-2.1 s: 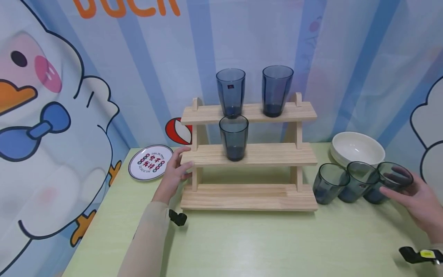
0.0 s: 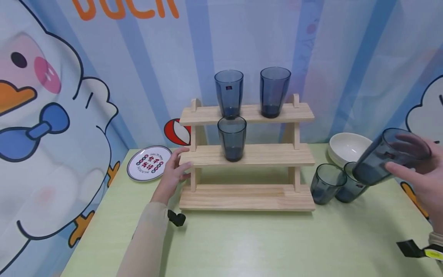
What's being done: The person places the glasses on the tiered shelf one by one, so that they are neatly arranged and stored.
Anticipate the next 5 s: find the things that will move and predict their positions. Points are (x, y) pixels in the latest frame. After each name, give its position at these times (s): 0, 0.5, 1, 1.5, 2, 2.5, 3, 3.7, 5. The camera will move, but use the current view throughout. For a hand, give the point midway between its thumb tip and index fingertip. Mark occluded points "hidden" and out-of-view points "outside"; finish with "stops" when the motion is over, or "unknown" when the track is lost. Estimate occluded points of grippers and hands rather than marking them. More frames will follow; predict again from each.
smoky blue glass tumbler: (388, 157) (348, 150) (317, 145) (293, 141) (282, 139) (277, 138) stops
right hand: (376, 148) (338, 142) (309, 138) (286, 134) (276, 131) (271, 132) (270, 130) (276, 132) (334, 147)

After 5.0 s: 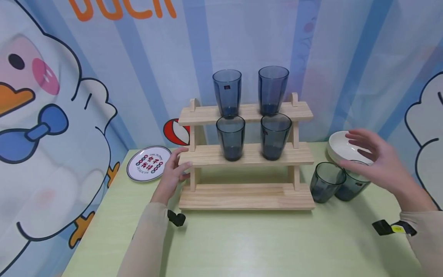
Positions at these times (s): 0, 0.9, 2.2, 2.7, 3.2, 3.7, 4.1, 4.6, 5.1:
smoky blue glass tumbler: (354, 182) (354, 182) (353, 179) (354, 183) (358, 187) (373, 183) (385, 177) (363, 178) (324, 180)
right hand: (333, 145) (348, 161) (341, 169) (343, 170) (346, 172) (362, 171) (375, 166) (352, 165) (315, 168)

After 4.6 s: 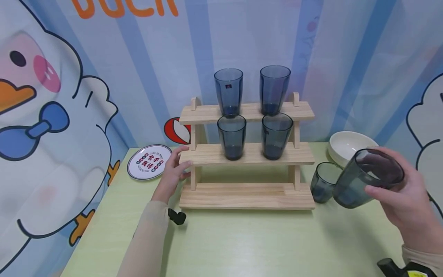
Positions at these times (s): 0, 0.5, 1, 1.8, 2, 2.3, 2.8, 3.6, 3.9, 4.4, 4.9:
smoky blue glass tumbler: (366, 178) (327, 180) (295, 185) (258, 188) (252, 187) (246, 186) (238, 184) stops
right hand: (353, 165) (316, 168) (284, 174) (251, 180) (245, 179) (240, 177) (233, 175) (230, 174) (230, 174) (244, 174) (269, 175)

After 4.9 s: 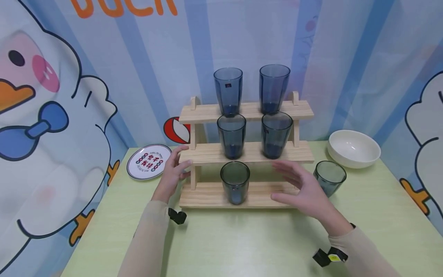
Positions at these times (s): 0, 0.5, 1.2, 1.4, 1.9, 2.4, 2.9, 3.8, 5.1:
smoky blue glass tumbler: (329, 178) (329, 178) (329, 178) (329, 178) (329, 178) (326, 181) (327, 181) (332, 175) (283, 180)
right hand: (269, 174) (302, 170) (323, 166) (322, 168) (317, 170) (317, 171) (317, 171) (324, 166) (277, 172)

